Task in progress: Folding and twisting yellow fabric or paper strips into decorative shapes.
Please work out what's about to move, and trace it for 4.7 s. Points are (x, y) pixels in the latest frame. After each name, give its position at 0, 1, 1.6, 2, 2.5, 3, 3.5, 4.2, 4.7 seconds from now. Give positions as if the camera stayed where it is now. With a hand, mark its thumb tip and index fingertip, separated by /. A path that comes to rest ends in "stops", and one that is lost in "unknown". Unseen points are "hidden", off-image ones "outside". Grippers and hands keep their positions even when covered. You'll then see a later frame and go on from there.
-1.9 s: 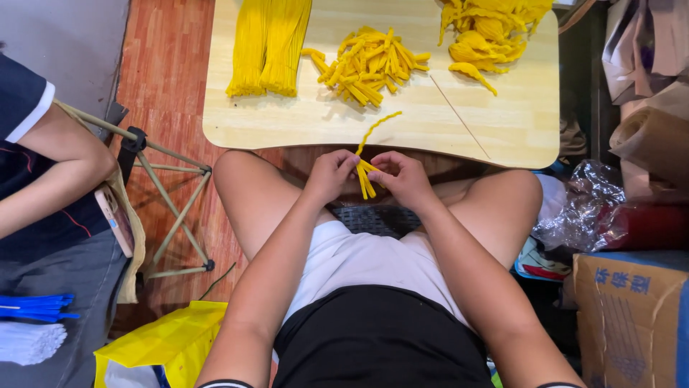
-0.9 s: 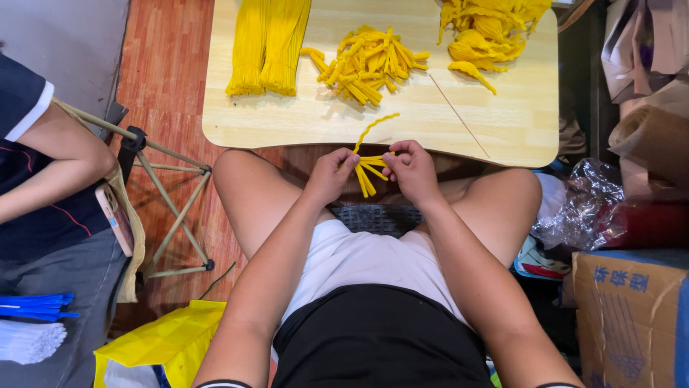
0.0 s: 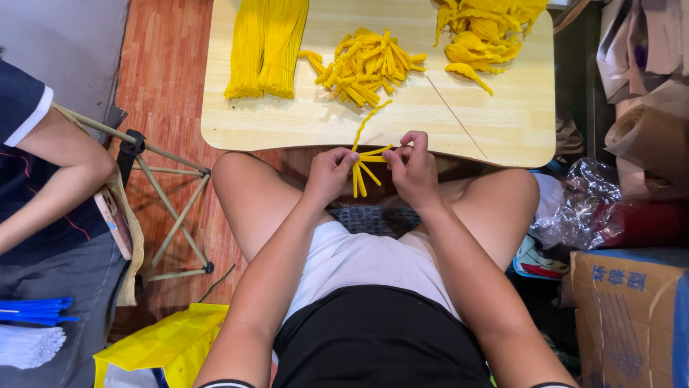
left hand: (355, 154)/(359, 160) (351, 151)/(355, 158) (348, 148)/(351, 155) (345, 146)/(349, 154) (344, 144)/(350, 153) (347, 149)/(349, 158) (358, 162)/(359, 167) (359, 161)/(359, 156) (360, 168)/(358, 157)
right hand: (385, 153)/(403, 143) (381, 155)/(396, 142) (365, 176)/(369, 180) (362, 178)/(365, 168) (372, 166)/(384, 139) (359, 171)/(389, 133) (370, 173)/(372, 168) (371, 174)/(370, 174) (366, 170)/(365, 172)

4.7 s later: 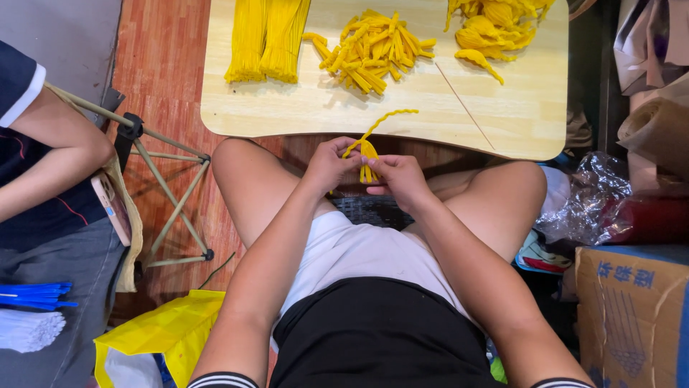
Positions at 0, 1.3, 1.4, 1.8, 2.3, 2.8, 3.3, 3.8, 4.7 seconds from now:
yellow pipe-cleaner bundle with twisted stem: (367, 156) (352, 151) (348, 152) (336, 183) (446, 202) (463, 245) (444, 252) (448, 269) (436, 237)
left hand: (365, 159)/(363, 147) (350, 138)/(348, 141) (345, 140)/(342, 142) (318, 173)/(323, 175) (435, 230)/(434, 223) (461, 291)/(503, 290) (442, 292)/(474, 277) (433, 287)/(465, 272) (423, 260)/(446, 235)
right hand: (372, 160)/(370, 162) (354, 161)/(349, 158) (350, 166)/(346, 163) (342, 197)/(339, 196) (445, 213)/(433, 199) (456, 247)/(439, 237) (458, 261)/(448, 241) (519, 262)/(539, 250) (453, 251)/(438, 247)

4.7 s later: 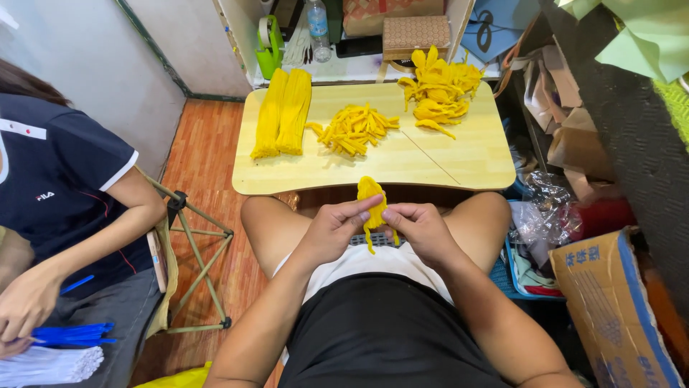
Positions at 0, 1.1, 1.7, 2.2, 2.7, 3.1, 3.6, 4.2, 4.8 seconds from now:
yellow pipe-cleaner bundle with twisted stem: (371, 202) (367, 206) (365, 224) (364, 218) (367, 206) (363, 204) (362, 200) (360, 203) (361, 231)
left hand: (365, 217)/(377, 197) (343, 193)/(359, 167) (346, 205)/(356, 197) (354, 197)/(359, 198) (361, 236)/(385, 212) (351, 219)/(378, 196) (345, 217)/(378, 188) (359, 221)/(357, 181) (365, 237)/(357, 252)
right hand: (386, 211)/(377, 212) (374, 221)/(367, 233) (373, 236)/(373, 254) (369, 230)/(367, 234) (374, 223)/(371, 226) (367, 229)/(382, 201) (374, 217)/(382, 203) (380, 212)/(385, 203) (369, 234)/(370, 227)

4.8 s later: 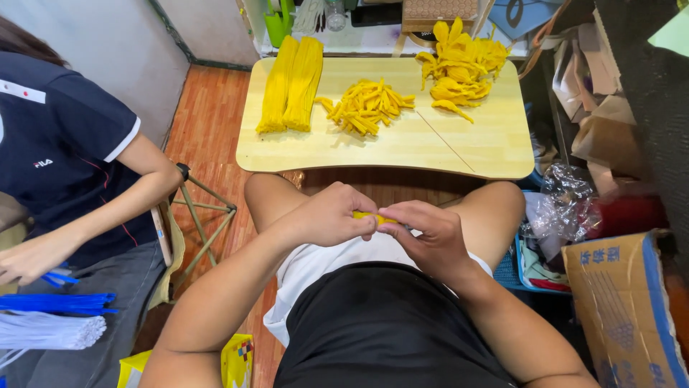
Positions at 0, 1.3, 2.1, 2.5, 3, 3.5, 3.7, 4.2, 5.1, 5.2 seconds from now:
yellow pipe-cleaner bundle with twisted stem: (371, 218) (384, 189) (388, 188) (393, 251) (401, 203) (383, 208) (380, 216) (380, 218) (379, 196) (384, 191)
left hand: (375, 224)/(366, 239) (385, 188)/(386, 198) (392, 192)/(398, 203) (397, 249)/(393, 265) (403, 209)/(407, 219) (386, 205)/(391, 217) (388, 207)/(392, 221) (392, 205)/(390, 220) (385, 207)/(379, 170) (388, 207)/(376, 156)
right hand: (379, 222)/(381, 215) (389, 203)/(387, 204) (399, 194)/(400, 190) (407, 246)/(404, 243) (413, 203)/(414, 209) (406, 195)/(388, 192) (395, 206)/(394, 202) (397, 205)/(398, 203) (395, 210)/(395, 208) (394, 215)/(391, 214)

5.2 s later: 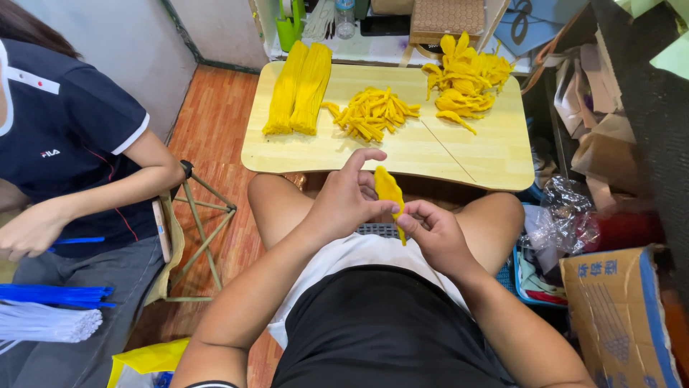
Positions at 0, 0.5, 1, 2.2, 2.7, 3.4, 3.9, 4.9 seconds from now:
yellow pipe-cleaner bundle with twisted stem: (389, 194) (395, 197) (384, 206) (376, 205) (380, 203) (404, 148) (447, 88) (447, 109)
left hand: (392, 210)/(381, 158) (406, 205)/(402, 193) (387, 194)/(391, 186) (383, 206)/(387, 190) (381, 197)/(384, 183) (373, 189)/(369, 179) (350, 161)/(353, 159) (342, 158)/(343, 156)
right hand: (397, 217)/(394, 217) (394, 214)/(395, 237) (383, 220)/(385, 239) (381, 220)/(381, 238) (384, 218)/(381, 231) (408, 164)/(413, 160) (455, 101)/(465, 91) (370, 128)/(366, 120)

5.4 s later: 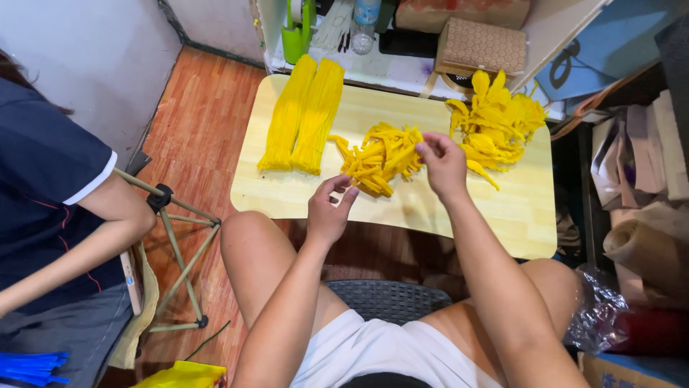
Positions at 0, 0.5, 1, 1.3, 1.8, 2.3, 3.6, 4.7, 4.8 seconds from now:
yellow pipe-cleaner bundle with twisted stem: (403, 157) (368, 227) (375, 239) (368, 233) (366, 232) (382, 244) (374, 248) (370, 240) (371, 242)
left hand: (358, 189)/(350, 180) (370, 222)/(369, 221) (376, 233)/(377, 226) (362, 224)/(365, 222) (365, 222)/(364, 215) (372, 227)/(371, 220) (368, 234)/(372, 236) (364, 232)/(367, 226) (364, 231)/(368, 228)
right hand: (417, 146)/(423, 137) (383, 235)/(385, 222) (384, 246)/(386, 243) (399, 235)/(400, 236) (381, 240)/(383, 230) (381, 237)/(378, 239) (384, 251)/(385, 243) (383, 248)/(387, 238) (385, 249)/(387, 235)

